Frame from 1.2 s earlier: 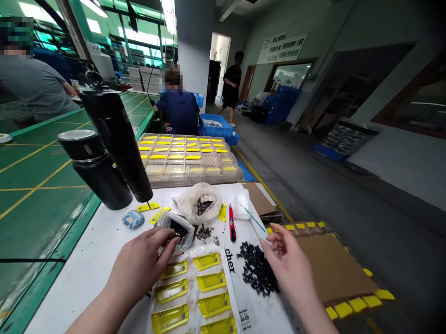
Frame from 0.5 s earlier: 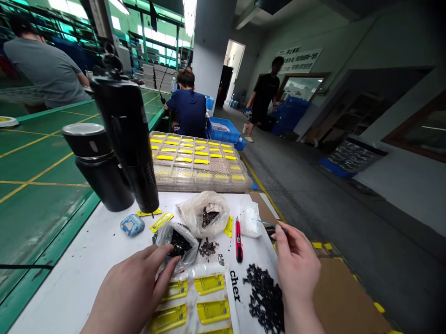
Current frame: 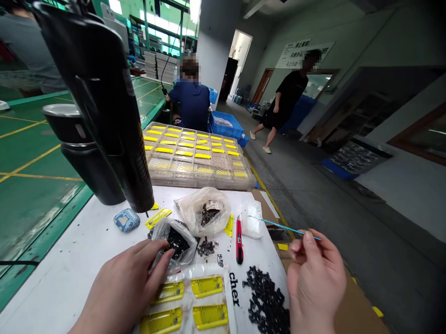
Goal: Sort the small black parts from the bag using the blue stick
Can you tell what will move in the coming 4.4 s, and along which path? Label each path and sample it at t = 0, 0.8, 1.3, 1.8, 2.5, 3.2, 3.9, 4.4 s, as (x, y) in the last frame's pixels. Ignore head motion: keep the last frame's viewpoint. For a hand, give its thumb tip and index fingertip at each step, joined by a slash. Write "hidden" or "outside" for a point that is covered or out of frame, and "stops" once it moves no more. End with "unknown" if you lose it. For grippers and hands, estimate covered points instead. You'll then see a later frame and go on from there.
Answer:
thin blue stick: (282, 227) (255, 250) (222, 274) (218, 273) (218, 271) (217, 271) (216, 275) (218, 269)
right hand: (305, 232)/(309, 233) (280, 244)/(280, 238) (241, 265)/(241, 252) (234, 263)/(234, 254) (233, 263)/(232, 256) (233, 265)/(232, 258) (232, 268)/(230, 260) (235, 262)/(234, 254)

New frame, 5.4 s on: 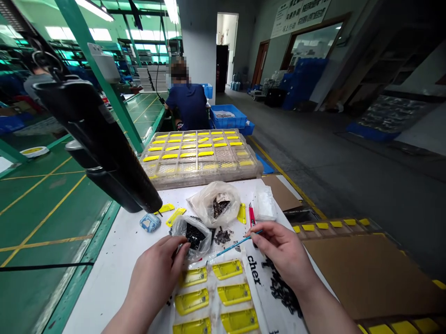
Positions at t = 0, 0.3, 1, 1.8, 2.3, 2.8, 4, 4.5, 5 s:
thin blue stick: (231, 248) (231, 247) (233, 250) (228, 255) (227, 257) (231, 266) (228, 271) (228, 296) (227, 296)
right hand: (252, 235)/(250, 232) (251, 235)/(251, 229) (248, 241)/(249, 232) (246, 245)/(245, 238) (244, 248)/(244, 241) (244, 251)/(244, 243) (243, 254)/(241, 247) (240, 269)/(239, 262) (239, 271)/(236, 264)

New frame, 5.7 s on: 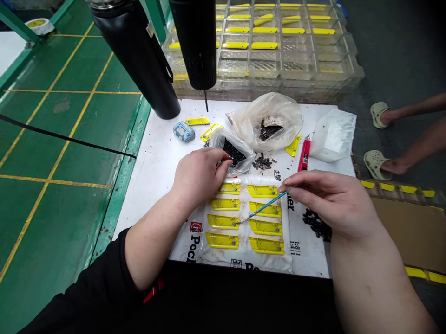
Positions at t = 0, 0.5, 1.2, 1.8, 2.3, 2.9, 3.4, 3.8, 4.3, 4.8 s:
thin blue stick: (265, 207) (264, 224) (259, 225) (261, 225) (261, 226) (369, 180) (326, 174) (323, 172) (325, 173) (332, 175)
right hand: (285, 191)/(283, 183) (283, 207)/(281, 201) (279, 210)/(273, 207) (283, 211)/(274, 208) (285, 210)/(276, 207) (419, 173)/(404, 174) (352, 154)/(360, 153) (345, 155)/(351, 153) (349, 157)/(359, 154) (355, 163)/(366, 157)

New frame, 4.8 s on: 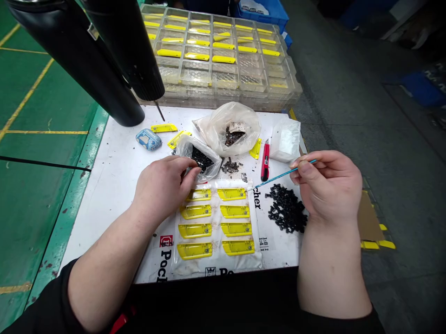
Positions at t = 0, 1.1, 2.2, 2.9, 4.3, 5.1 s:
thin blue stick: (283, 175) (280, 178) (277, 173) (276, 173) (325, 140) (325, 142)
right hand: (297, 164)/(304, 159) (290, 167)/(298, 163) (289, 161)/(294, 158) (288, 161)/(290, 153) (350, 144)/(350, 138) (353, 145)/(352, 138)

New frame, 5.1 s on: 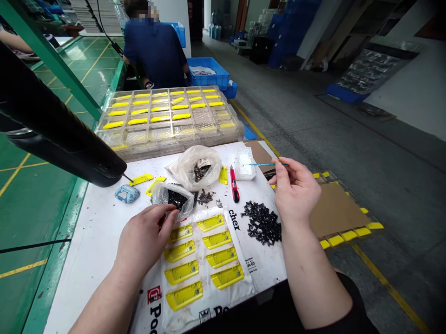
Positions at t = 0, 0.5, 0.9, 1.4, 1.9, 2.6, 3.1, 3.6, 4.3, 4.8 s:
thin blue stick: (262, 164) (253, 191) (261, 222) (262, 219) (260, 221) (260, 222) (261, 226) (260, 233) stops
right hand: (278, 164)/(278, 158) (277, 179)/(278, 177) (277, 210)/(281, 205) (275, 208)/(279, 204) (272, 209)/(276, 205) (272, 209)/(276, 206) (279, 211)/(281, 208) (271, 215)/(272, 211) stops

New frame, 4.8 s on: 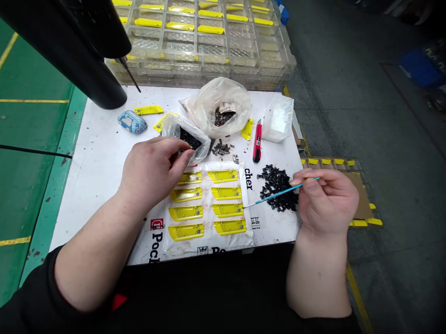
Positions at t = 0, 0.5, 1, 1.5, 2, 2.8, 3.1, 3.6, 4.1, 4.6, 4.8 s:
thin blue stick: (281, 193) (281, 195) (313, 166) (308, 115) (301, 118) (323, 117) (320, 118) (290, 204) (285, 223) stops
right hand: (305, 180)/(308, 176) (304, 180)/(307, 176) (353, 159)/(352, 161) (332, 112)/(333, 117) (315, 122)/(315, 123) (376, 116)/(366, 133) (378, 116)/(366, 134) (339, 206)/(334, 203) (326, 222)/(322, 220) (318, 221)/(316, 219) (315, 219)/(314, 218)

